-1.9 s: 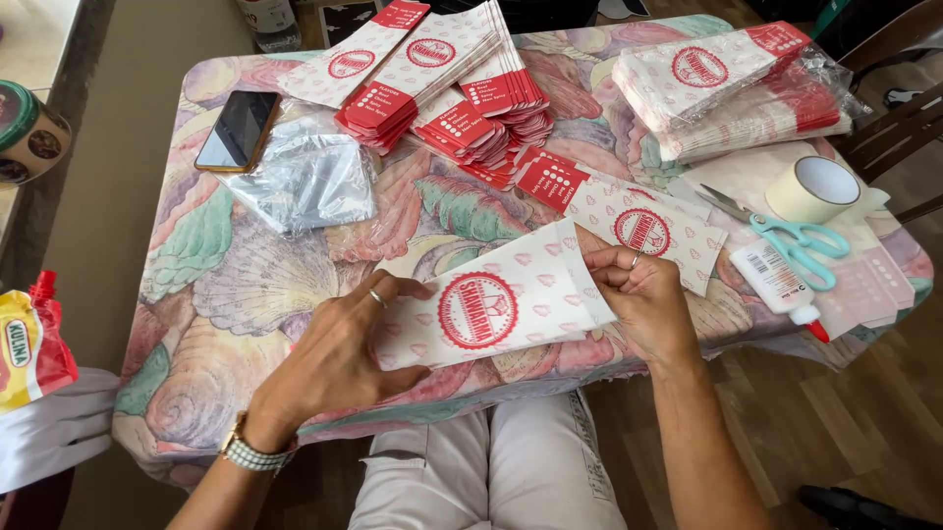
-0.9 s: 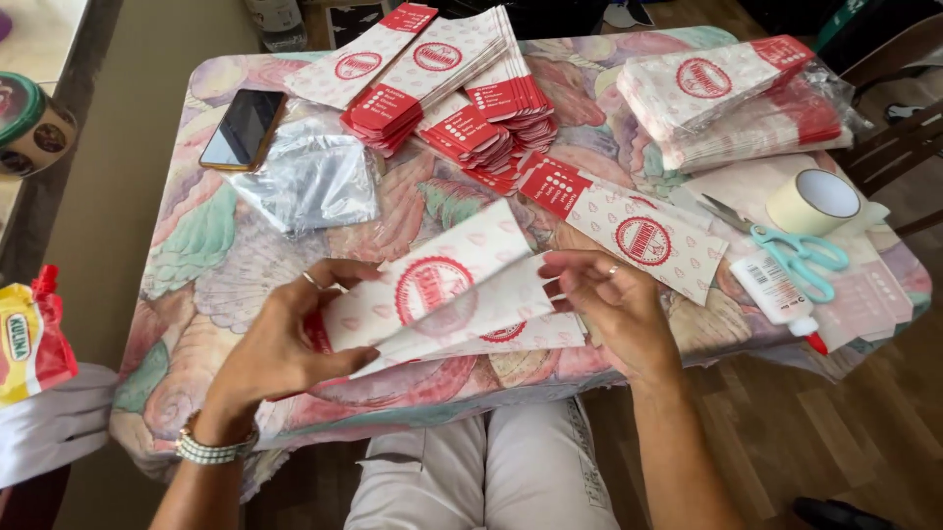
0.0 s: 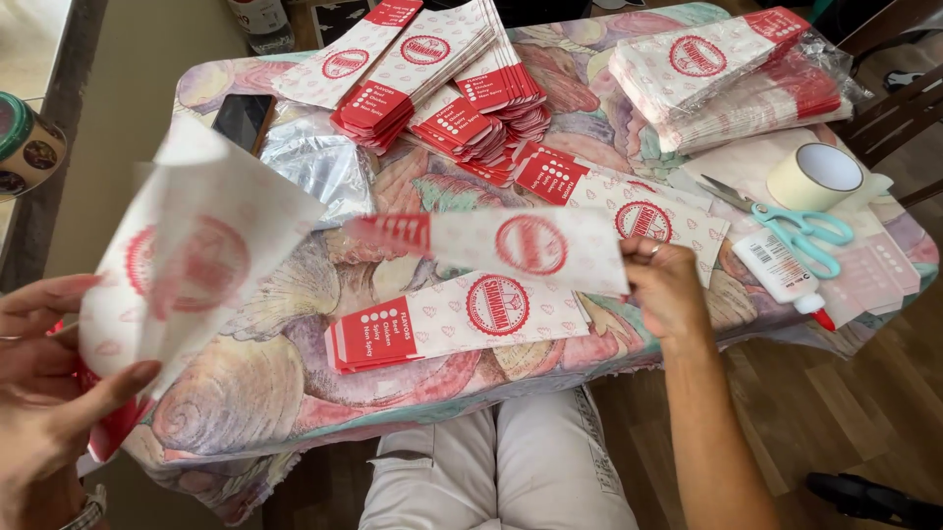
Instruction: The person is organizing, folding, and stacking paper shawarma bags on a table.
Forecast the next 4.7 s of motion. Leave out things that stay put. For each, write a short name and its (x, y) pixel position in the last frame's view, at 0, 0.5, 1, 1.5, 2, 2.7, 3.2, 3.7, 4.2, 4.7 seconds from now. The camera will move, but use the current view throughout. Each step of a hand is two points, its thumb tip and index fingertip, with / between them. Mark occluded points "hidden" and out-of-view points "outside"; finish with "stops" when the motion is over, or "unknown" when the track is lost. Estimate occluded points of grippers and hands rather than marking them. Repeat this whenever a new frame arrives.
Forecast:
stack of red and white shawarma bags: (457, 318) (457, 318) (457, 318) (457, 318) (455, 327) (456, 209) (439, 199) (439, 244) (439, 288) (414, 303)
red and white shawarma bag: (192, 265) (451, 316) (207, 286) (459, 302) hidden hidden hidden hidden hidden hidden
left hand: (155, 367)/(98, 285) (392, 380)/(400, 309) (177, 374)/(143, 325) (424, 363)/(417, 274) (436, 369)/(449, 267) (466, 259)/(407, 194) (417, 246)/(398, 204) (435, 278)/(429, 261) (428, 298)/(430, 288) (420, 302)/(420, 287)
right hand: (609, 274)/(607, 253) (529, 305)/(541, 272) (625, 255)/(628, 241) (591, 247)/(589, 238) (508, 305)/(488, 273) (470, 280)/(491, 233) (504, 284)/(485, 264) (488, 286)/(498, 266) (492, 303)/(529, 236) (506, 291)/(495, 285)

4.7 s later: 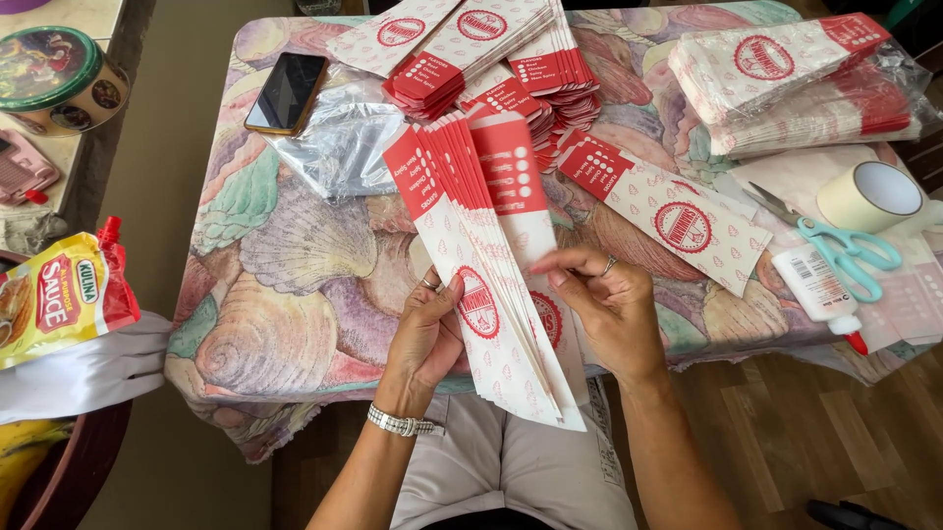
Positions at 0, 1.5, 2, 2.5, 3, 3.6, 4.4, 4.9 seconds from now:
stack of red and white shawarma bags: (494, 265) (501, 255) (502, 220) (503, 216) (502, 211) (504, 217) (515, 229) (516, 216)
left hand: (456, 274)/(457, 259) (464, 270)/(466, 254) (468, 255)/(472, 238) (468, 252)/(472, 234) (467, 251)/(471, 234) (474, 254)/(481, 245) (479, 264)/(483, 255) (491, 261)/(482, 228)
right hand: (548, 271)/(538, 264) (548, 281)/(547, 264) (556, 252)/(551, 244) (553, 262)/(559, 241) (539, 263)/(545, 245) (553, 264)/(560, 262) (547, 261)/(548, 247) (538, 273)/(573, 195)

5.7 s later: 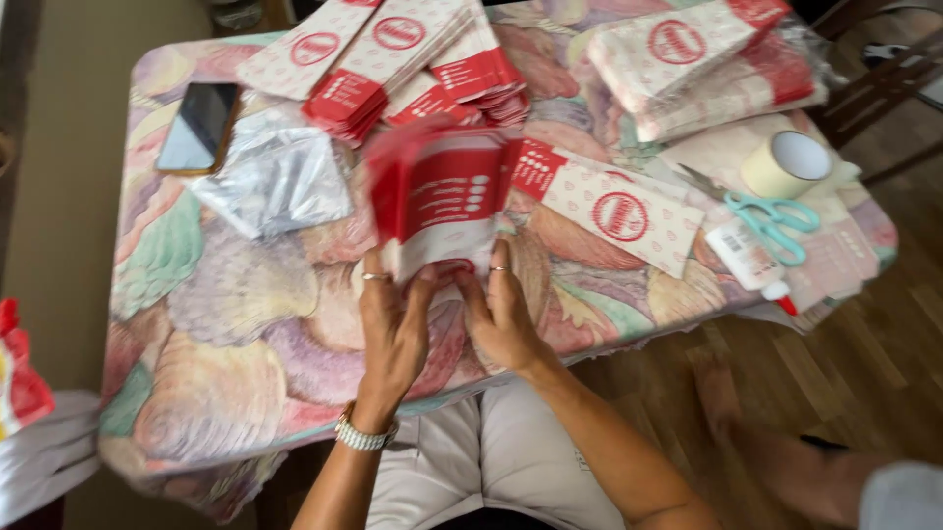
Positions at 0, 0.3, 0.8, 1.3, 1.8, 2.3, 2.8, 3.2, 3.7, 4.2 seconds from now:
stack of red and white shawarma bags: (445, 206) (444, 265) (391, 307) (406, 312) (399, 282) stops
red and white shawarma bag: (601, 203) (601, 203) (601, 203) (601, 203) (595, 199) (592, 183) (442, 257) (435, 280) (455, 301) (445, 318)
left hand: (426, 269)/(407, 236) (350, 297)/(224, 294) (379, 339)/(408, 230) (412, 350)/(405, 266) (396, 335)/(382, 239) (441, 244)/(434, 178) (419, 324)/(399, 264) (415, 352)/(394, 298) (399, 343)/(403, 324) (379, 366)/(375, 362)
right hand: (455, 272)/(474, 248) (480, 264)/(463, 240) (512, 355)/(456, 242) (516, 340)/(475, 252) (610, 200)/(603, 166) (619, 174)/(619, 157) (550, 202)/(544, 178) (532, 257)/(524, 228) (547, 246)/(526, 239) (525, 280)/(531, 262)

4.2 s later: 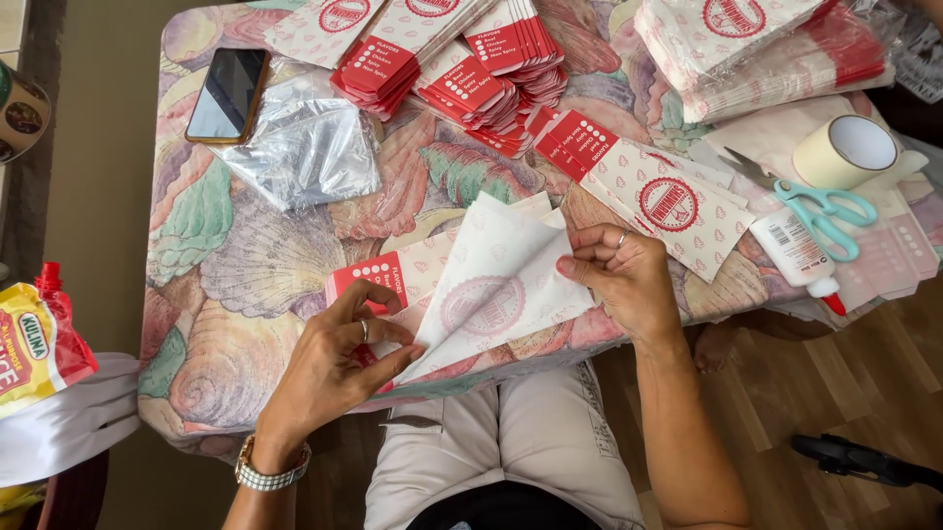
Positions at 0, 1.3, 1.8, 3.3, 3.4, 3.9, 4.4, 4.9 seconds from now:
red and white shawarma bag: (479, 302) (469, 328) (186, 339) hidden hidden hidden hidden hidden
red and white shawarma bag: (645, 191) (645, 191) (645, 191) (515, 279) (512, 286) (481, 304) (457, 326) (166, 324)
left hand: (412, 348)/(408, 344) (397, 391)/(396, 382) (132, 419)/(108, 414) (469, 366)/(450, 293) (479, 370)/(453, 287) (435, 360)/(416, 330) (405, 400)/(390, 350) (178, 431)/(134, 395)
right hand: (561, 266)/(568, 248) (535, 289)/(546, 270) (578, 234)/(580, 216) (533, 297)/(529, 307) (526, 303)/(521, 312) (577, 248)/(575, 230) (559, 273)/(563, 249) (572, 245)/(579, 236)

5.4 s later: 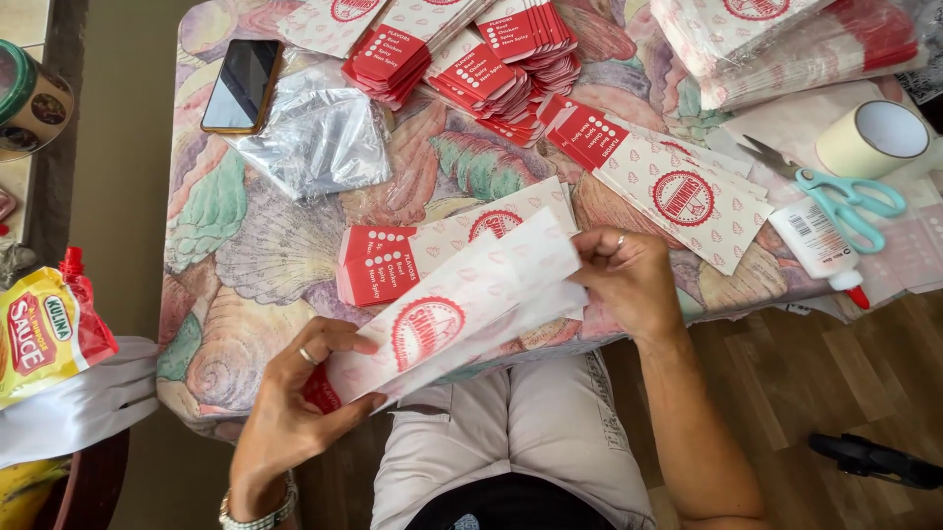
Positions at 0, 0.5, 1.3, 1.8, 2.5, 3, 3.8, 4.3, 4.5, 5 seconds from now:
red and white shawarma bag: (435, 327) (237, 295) (492, 252) hidden hidden hidden hidden hidden hidden hidden
red and white shawarma bag: (660, 184) (660, 184) (629, 162) (497, 275) (458, 313) (187, 336) (415, 329) (178, 358) (383, 297) (477, 261)
red and white shawarma bag: hidden hidden hidden hidden hidden hidden (515, 261) (493, 236) (598, 158) (617, 160)
left hand: (382, 396)/(372, 352) (246, 385)/(198, 336) (471, 268)/(434, 220) (481, 356)/(444, 283) (417, 379)/(399, 315) (179, 410)/(94, 365) (376, 393)/(358, 324) (177, 429)/(78, 375) (349, 364)/(332, 291) (488, 325)/(430, 261)
right hand: (560, 267)/(564, 251) (594, 231)/(591, 224) (698, 219)/(684, 208) (534, 286)/(561, 273) (558, 259)/(555, 243) (588, 229)/(599, 217) (588, 246)/(592, 220) (612, 225)/(621, 205) (708, 208)/(739, 181) (724, 216)/(745, 182)

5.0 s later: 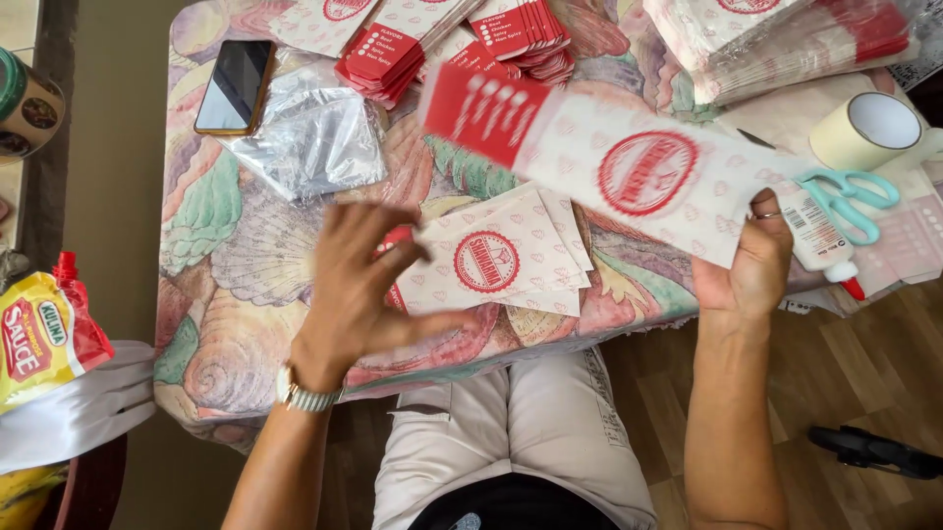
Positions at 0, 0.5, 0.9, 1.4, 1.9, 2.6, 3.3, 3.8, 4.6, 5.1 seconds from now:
red and white shawarma bag: (611, 159) (458, 276) (100, 289) (464, 253) (483, 266) hidden hidden hidden hidden hidden
red and white shawarma bag: (648, 182) (648, 182) (648, 182) (648, 174) (640, 165) (488, 244) (472, 277) (262, 316) (420, 312) (451, 260)
red and white shawarma bag: hidden hidden hidden hidden hidden hidden hidden (510, 204) (533, 249) (759, 134)
left hand: (483, 329)/(424, 265) (437, 327)/(413, 237) (174, 380)/(126, 389) (420, 298)/(410, 225) (472, 281)/(442, 183) (463, 328)/(422, 222) (424, 348)/(402, 246) (231, 396)/(180, 330) (370, 386)/(347, 296) (410, 318)/(400, 232)
right hand: (719, 214)/(740, 180) (588, 231)/(600, 211) (613, 227)/(619, 201) (647, 213)/(666, 183) (691, 191)/(683, 179) (539, 273)/(589, 189) (575, 245)/(581, 212) (620, 207)/(630, 184) (547, 254)/(554, 230) (794, 237)/(818, 208)

